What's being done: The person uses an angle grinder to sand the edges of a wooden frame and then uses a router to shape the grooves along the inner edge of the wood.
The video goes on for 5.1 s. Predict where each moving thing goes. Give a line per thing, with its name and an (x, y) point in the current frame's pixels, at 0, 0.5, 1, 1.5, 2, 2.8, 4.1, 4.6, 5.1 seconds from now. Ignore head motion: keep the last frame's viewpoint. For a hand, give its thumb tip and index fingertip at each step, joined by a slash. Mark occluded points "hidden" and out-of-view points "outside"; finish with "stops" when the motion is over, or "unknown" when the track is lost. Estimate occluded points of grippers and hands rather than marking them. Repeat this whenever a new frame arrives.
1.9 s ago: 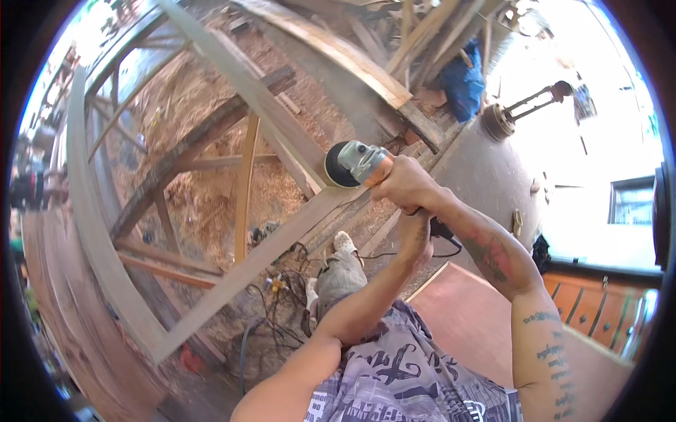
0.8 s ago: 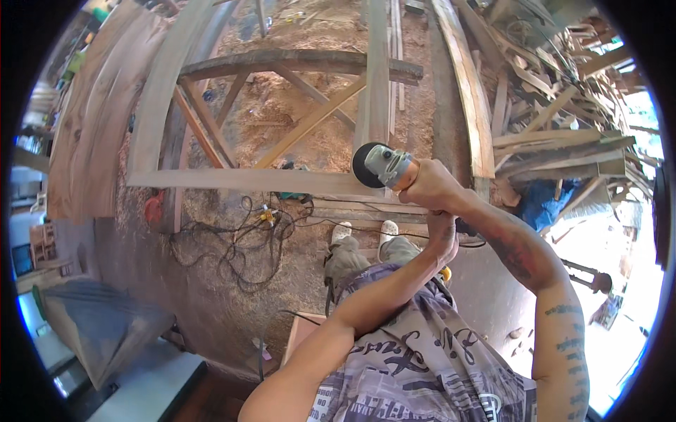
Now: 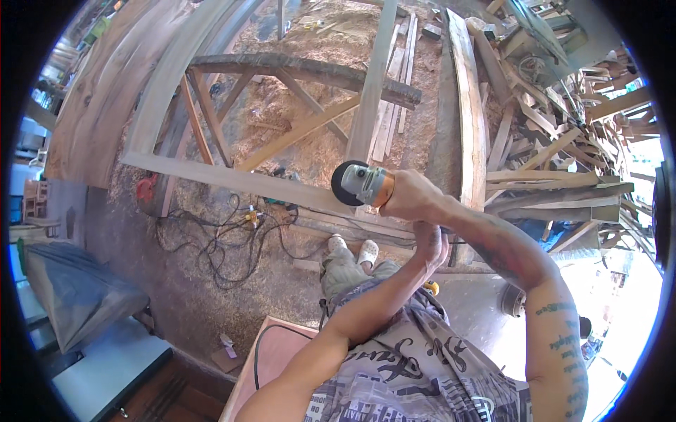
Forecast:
orange and silver angle grinder: (383, 189) (402, 116) (406, 64) (407, 89) (380, 156) (392, 98) (401, 131) (384, 198) (403, 140)
left hand: (434, 209)/(437, 202) (448, 137)/(447, 135) (453, 81)/(451, 80) (457, 105)/(453, 104) (429, 168)/(428, 163) (439, 107)/(444, 107) (454, 149)/(450, 145) (434, 208)/(435, 203) (455, 158)/(451, 151)
right hand: (389, 207)/(387, 193) (400, 131)/(403, 126) (407, 77)/(404, 72) (407, 102)/(408, 96) (384, 177)/(384, 165) (400, 110)/(396, 105) (399, 145)/(400, 133) (388, 218)/(390, 207) (407, 158)/(407, 149)

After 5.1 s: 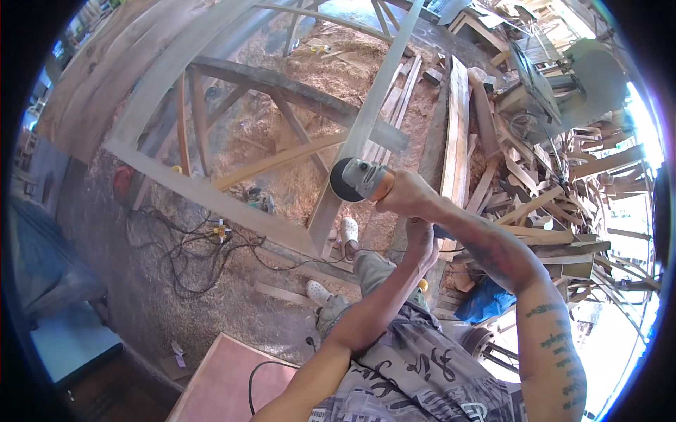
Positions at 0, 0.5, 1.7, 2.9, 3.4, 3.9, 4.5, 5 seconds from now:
orange and silver angle grinder: (382, 186) (411, 120) (378, 191) (385, 176) (409, 97) (405, 98) (427, 49) (411, 58)
left hand: (432, 210)/(429, 203) (451, 139)/(449, 138) (425, 215)/(419, 211) (435, 193)/(433, 188) (451, 116)/(447, 115) (447, 118)/(442, 116) (398, 127)/(380, 108) (364, 168)/(339, 162)
right hand: (383, 206)/(385, 197) (411, 131)/(417, 129) (372, 214)/(375, 196) (389, 194)/(387, 180) (410, 108)/(407, 104) (407, 106)/(403, 98) (426, 59)/(425, 57) (408, 67)/(408, 65)

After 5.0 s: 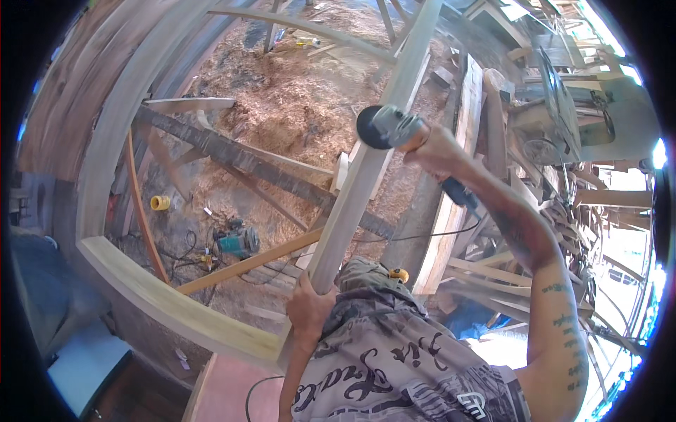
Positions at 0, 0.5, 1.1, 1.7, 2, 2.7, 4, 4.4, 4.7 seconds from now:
orange and silver angle grinder: (414, 138) (433, 134) (397, 195) (335, 313) (323, 356) (403, 184) (342, 328) (324, 361) (366, 280)
left hand: (333, 286)/(307, 275) (333, 288)/(308, 273) (323, 288)/(289, 264) (150, 290)/(134, 293) (167, 264)/(152, 268) (164, 286)/(146, 291) (168, 273)/(153, 281) (161, 277)/(145, 286) (165, 280)/(152, 287)
right hand: (406, 159)/(409, 146) (428, 153)/(425, 137) (388, 220)/(391, 204) (332, 331)/(333, 317) (323, 370)/(321, 353) (398, 205)/(399, 193) (342, 342)/(346, 325) (322, 376)/(323, 358) (357, 301)/(366, 286)

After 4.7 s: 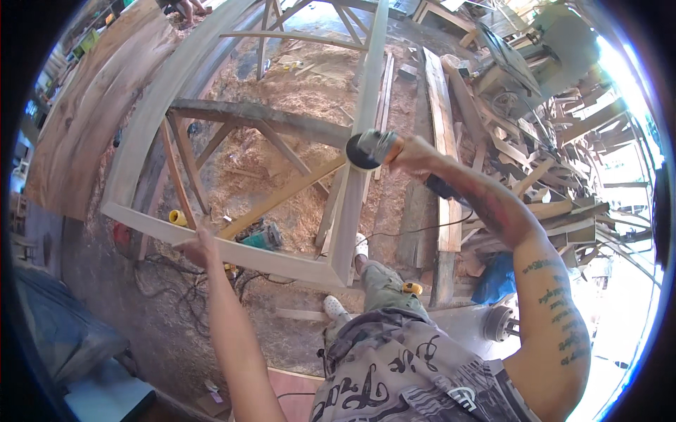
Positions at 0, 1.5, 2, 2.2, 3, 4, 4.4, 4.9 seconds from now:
orange and silver angle grinder: (393, 152) (398, 181) (392, 274) (388, 242) (388, 250) (398, 96) (390, 158) (394, 95)
left hand: (199, 228)/(182, 244) (203, 225)/(182, 244) (205, 223)/(175, 243) (205, 222)/(174, 244) (200, 225)/(172, 247) (194, 237)/(175, 251) (191, 238)/(176, 252) (187, 248)/(172, 256)
right hand: (392, 173)/(395, 164) (395, 203)/(392, 188) (388, 290)/(380, 270) (387, 263)/(380, 245) (384, 271)/(376, 254) (398, 113)/(397, 108) (396, 170)/(391, 163) (401, 109)/(398, 103)

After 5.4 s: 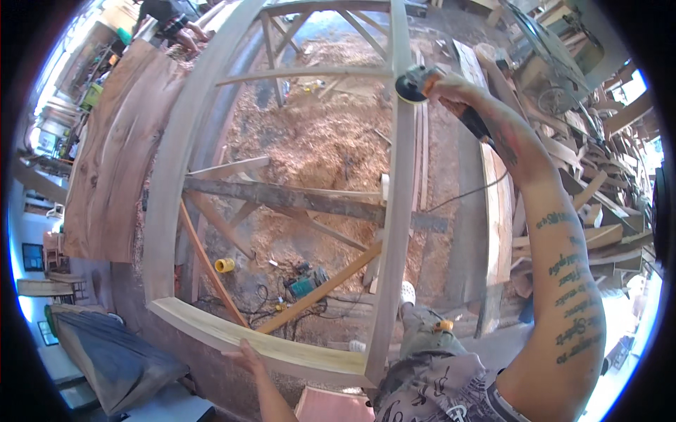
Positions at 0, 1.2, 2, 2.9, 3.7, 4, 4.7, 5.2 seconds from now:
orange and silver angle grinder: (433, 84) (372, 378) (279, 364) (177, 333) (183, 353) (198, 364) (256, 384) (365, 405)
left hand: (241, 343)/(225, 348) (369, 405)/(368, 393) (321, 401)/(321, 382) (197, 360)/(208, 349) (200, 387)/(214, 381) (215, 401)/(225, 391) (274, 421)/(283, 415) outside
right hand: (425, 103)/(420, 95) (364, 387)/(367, 376) (273, 381)/(281, 366) (157, 341)/(163, 331) (158, 352)/(167, 343) (173, 363)/(184, 356) (233, 389)/(247, 382) (352, 405)/(365, 402)

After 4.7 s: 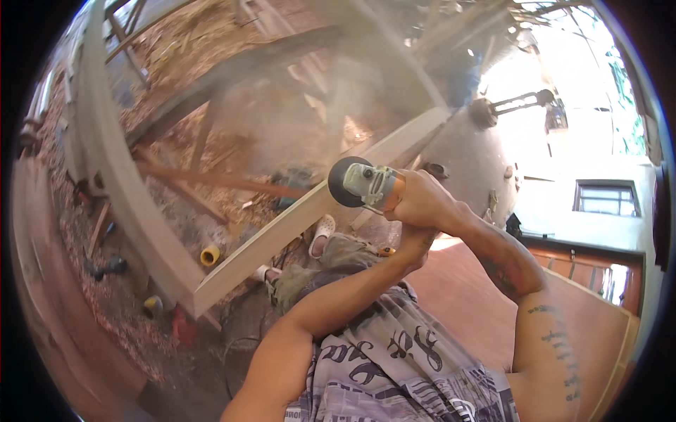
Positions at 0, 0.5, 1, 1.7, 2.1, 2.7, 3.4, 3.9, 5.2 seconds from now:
orange and silver angle grinder: (393, 192) (462, 126) (426, 144) (320, 237) (263, 277) (323, 234) (313, 219) (461, 133) (243, 283)
left hand: (443, 212)/(436, 204) (495, 162)/(493, 165) (463, 195)/(464, 187) (373, 292)/(378, 272) (323, 313)/(328, 292) (330, 346)/(337, 312) (133, 195)/(110, 197) (135, 217)/(106, 214) (150, 188)/(125, 188)
right hand: (390, 210)/(389, 190) (455, 142)/(456, 137) (421, 158)/(424, 154) (302, 265)/(315, 245) (252, 306)/(259, 280) (319, 259)/(329, 237) (329, 245)/(324, 227) (455, 149)/(460, 151) (247, 303)/(244, 277)

